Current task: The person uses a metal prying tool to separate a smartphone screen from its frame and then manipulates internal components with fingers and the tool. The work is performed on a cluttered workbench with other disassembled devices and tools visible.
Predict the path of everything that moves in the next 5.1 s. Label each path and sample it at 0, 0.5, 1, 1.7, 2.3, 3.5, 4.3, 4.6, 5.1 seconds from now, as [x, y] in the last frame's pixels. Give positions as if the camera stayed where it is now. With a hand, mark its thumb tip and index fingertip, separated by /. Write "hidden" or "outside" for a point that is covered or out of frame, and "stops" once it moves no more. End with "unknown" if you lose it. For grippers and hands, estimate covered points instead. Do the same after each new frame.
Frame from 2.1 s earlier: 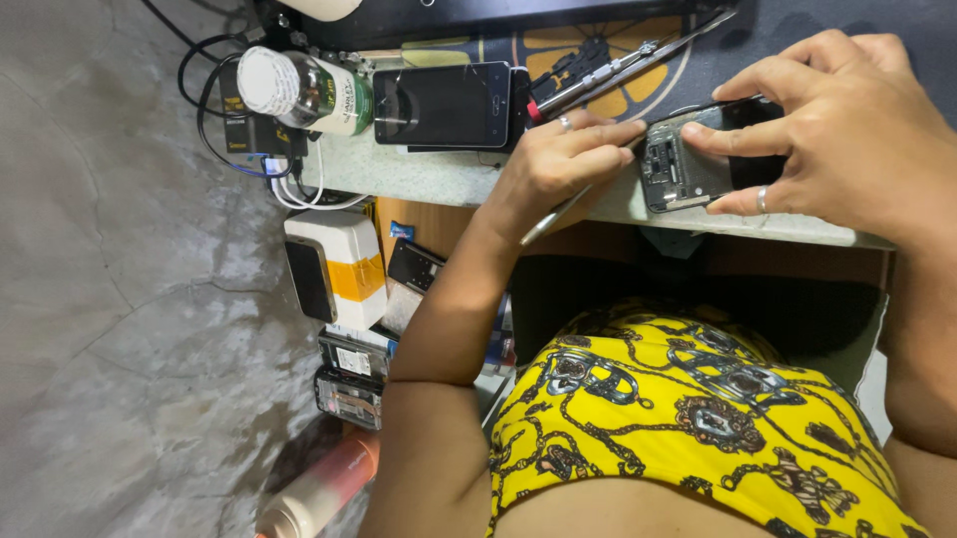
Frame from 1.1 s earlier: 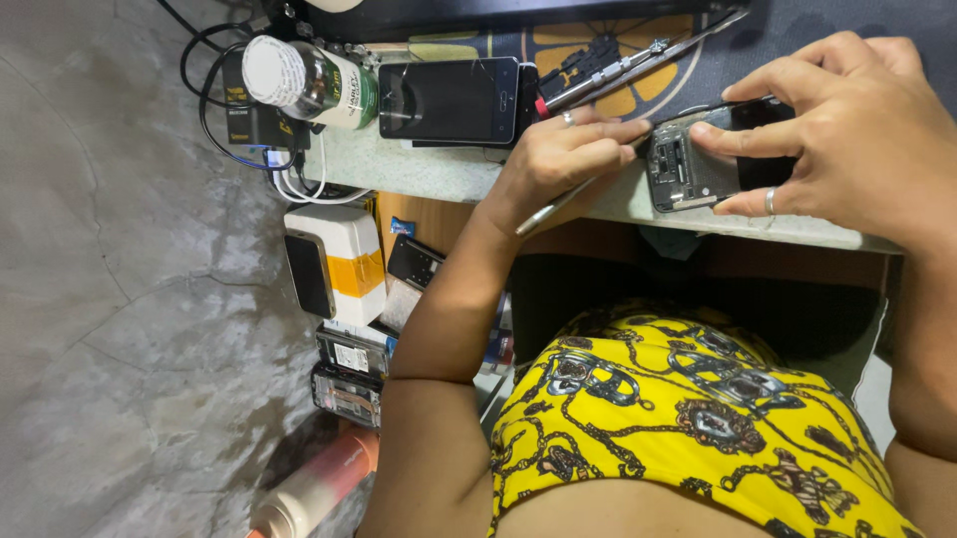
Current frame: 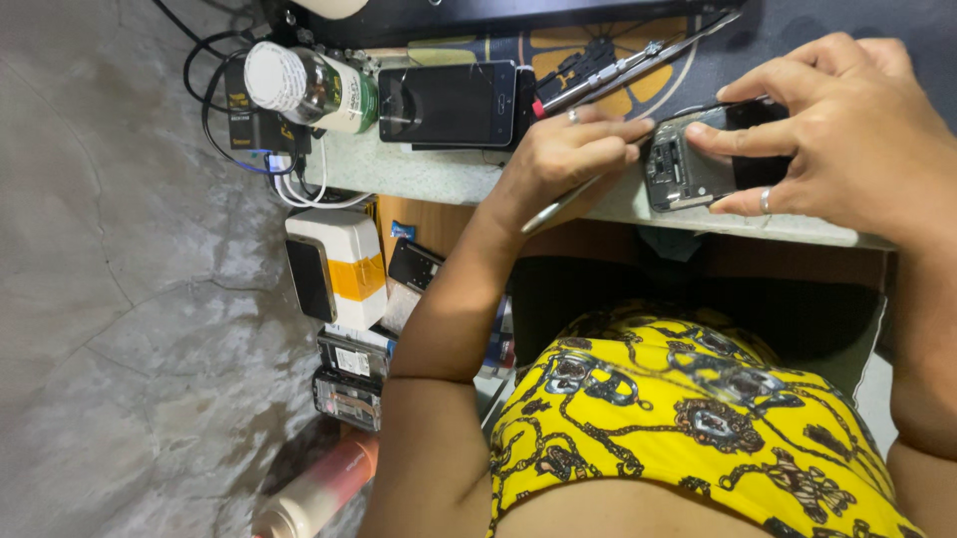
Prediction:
opened smartphone frame: [772, 143] [773, 145] [773, 144] [775, 150] [790, 137] [795, 138] [787, 142] [783, 138] [764, 137]
metal prying tool: [588, 184] [578, 184] [585, 180] [578, 180] [582, 178] [586, 184] [583, 187] [581, 184] [577, 215]
left hand: [624, 157]/[616, 155] [625, 153]/[621, 149] [631, 155]/[621, 152] [627, 155]/[630, 143] [632, 152]/[619, 152] [629, 162]/[619, 159] [627, 165]/[618, 161] [626, 162]/[614, 159] [621, 175]/[605, 177]
right hand: [728, 211]/[705, 142] [732, 213]/[707, 146] [732, 216]/[704, 145] [733, 217]/[710, 149] [707, 187]/[697, 121] [683, 123]/[691, 114] [731, 89]/[738, 107] [727, 214]/[757, 163] [740, 214]/[719, 147]

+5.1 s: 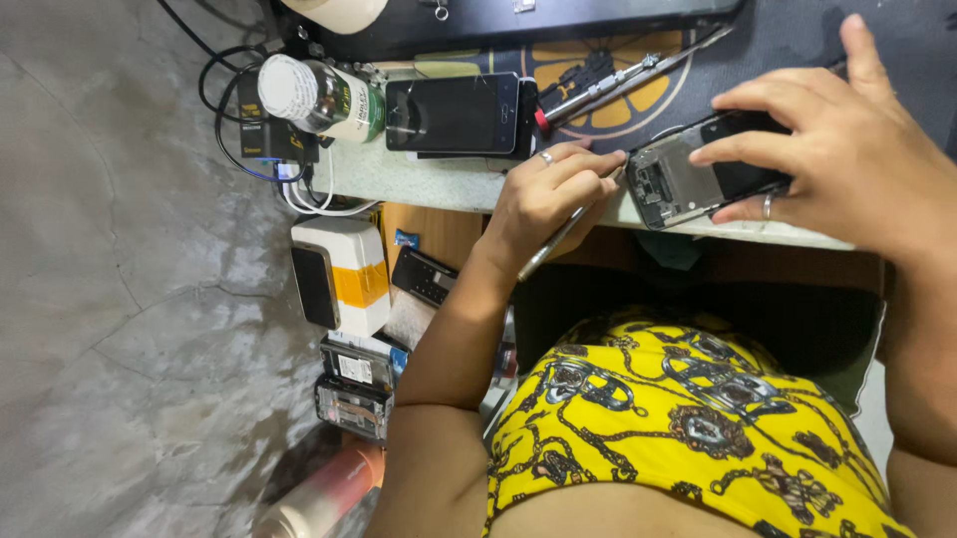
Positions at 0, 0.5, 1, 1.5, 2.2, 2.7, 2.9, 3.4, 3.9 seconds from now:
opened smartphone frame: [752, 146] [760, 137] [759, 137] [759, 136] [763, 134] stops
metal prying tool: [571, 223] [569, 218] [575, 207] stops
left hand: [612, 185]/[597, 187] [614, 184]/[602, 182] [620, 177]/[608, 173] [618, 179]/[609, 172] [619, 174]/[609, 169] [621, 174]/[617, 170] stops
right hand: [731, 221]/[709, 157] [685, 233]/[705, 153] [688, 225]/[706, 156] stops

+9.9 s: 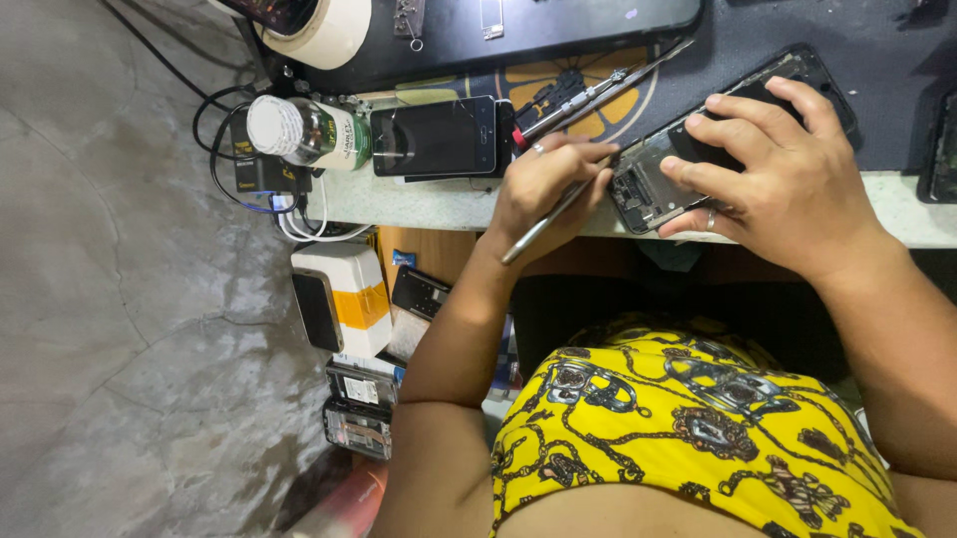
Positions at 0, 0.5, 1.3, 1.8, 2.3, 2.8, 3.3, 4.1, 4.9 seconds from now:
metal prying tool: [561, 208] [562, 215] [578, 216] [585, 207] [592, 202] stops
left hand: [607, 171]/[589, 176] [607, 184]/[593, 179] [606, 192]/[615, 172] [617, 177]/[618, 168] [626, 172]/[628, 162] [633, 165]/[632, 158] [638, 164]/[639, 154] [630, 167]/[629, 159] [635, 167]/[632, 161]

